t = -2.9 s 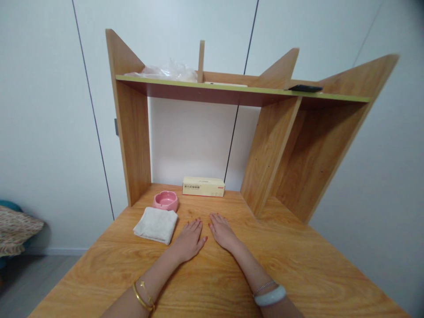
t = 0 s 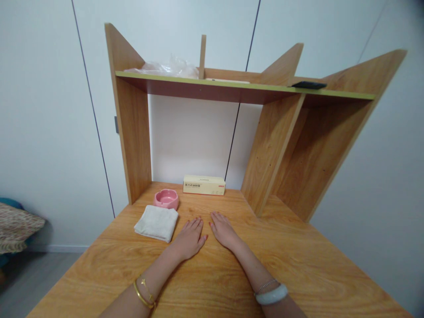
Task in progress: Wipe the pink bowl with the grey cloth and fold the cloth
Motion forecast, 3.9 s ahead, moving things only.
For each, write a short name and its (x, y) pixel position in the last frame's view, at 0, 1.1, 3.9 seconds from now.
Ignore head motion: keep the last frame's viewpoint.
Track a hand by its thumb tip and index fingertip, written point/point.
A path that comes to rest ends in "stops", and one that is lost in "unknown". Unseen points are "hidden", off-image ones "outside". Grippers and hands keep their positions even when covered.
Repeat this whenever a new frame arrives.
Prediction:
pink bowl: (166, 199) (166, 199) (205, 214)
grey cloth: (157, 223) (152, 222) (216, 217)

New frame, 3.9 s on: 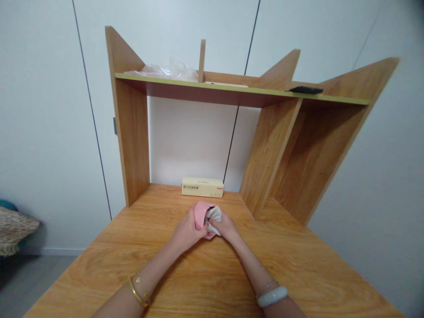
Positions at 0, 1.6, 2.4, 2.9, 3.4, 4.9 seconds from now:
pink bowl: (203, 217) (204, 223) (201, 216) (205, 220) (205, 210) (205, 207)

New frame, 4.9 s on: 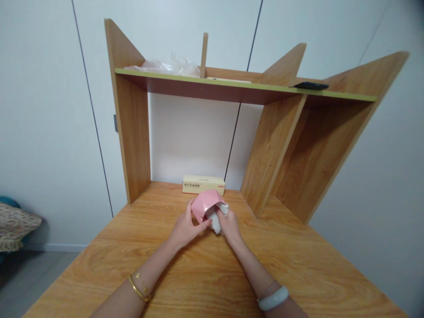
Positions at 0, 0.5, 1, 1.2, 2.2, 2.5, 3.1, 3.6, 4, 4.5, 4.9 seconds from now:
pink bowl: (206, 205) (202, 210) (206, 216) (206, 211) (203, 212) (205, 208) (201, 209) (203, 209) (206, 212) (207, 205) (202, 207)
left hand: (207, 219)/(196, 199) (205, 220)/(197, 208) (207, 225)/(200, 208) (209, 222)/(197, 199) (205, 224)/(199, 208) (206, 218)/(195, 196) (201, 218)/(195, 210) (204, 221)/(196, 207) (208, 225)/(201, 208) (208, 220)/(199, 201) (205, 220)/(196, 206)
right hand: (217, 208)/(212, 209) (216, 211)/(222, 197) (214, 214)/(220, 196) (218, 210)/(226, 194) (215, 212)/(221, 198) (219, 210)/(221, 197) (219, 211)/(223, 193) (216, 211)/(221, 194) (216, 213)/(221, 196) (216, 206)/(216, 198) (217, 209)/(224, 192)

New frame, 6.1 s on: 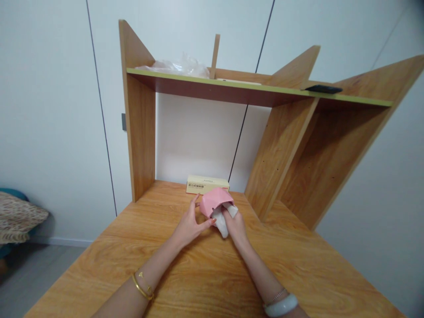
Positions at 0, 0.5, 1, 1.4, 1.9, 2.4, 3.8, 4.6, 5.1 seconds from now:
pink bowl: (214, 202) (208, 211) (208, 214) (210, 217) (209, 206) (209, 210) (209, 213) (209, 204) (211, 209)
left hand: (213, 219)/(200, 195) (212, 224)/(202, 212) (211, 224)/(203, 212) (213, 226)/(205, 202) (212, 222)/(204, 212) (211, 224)/(203, 215) (210, 224)/(203, 207) stops
right hand: (222, 207)/(220, 202) (220, 212)/(226, 198) (220, 212)/(228, 196) (221, 216)/(228, 194) (220, 208)/(227, 196) (223, 210)/(232, 194) (221, 211)/(229, 194) (218, 208)/(222, 198) (223, 211)/(231, 194)

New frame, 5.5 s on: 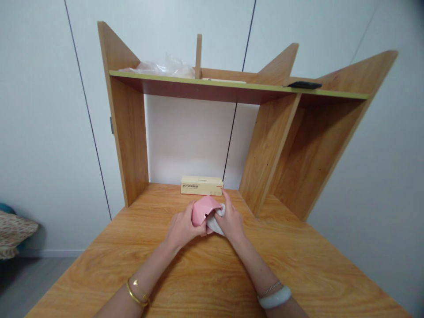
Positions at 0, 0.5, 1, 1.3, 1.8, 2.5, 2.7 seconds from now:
pink bowl: (204, 210) (207, 201) (204, 205) (203, 206) (204, 208) (203, 210) (207, 205)
grey cloth: (215, 221) (215, 223) (214, 229) (214, 231) (215, 225) (215, 227) (214, 231)
right hand: (216, 212)/(221, 192) (216, 207)/(220, 195) (208, 211)/(219, 196) (206, 211)/(215, 200) (214, 210)/(225, 193) (217, 212)/(222, 195) (212, 208)/(215, 198)

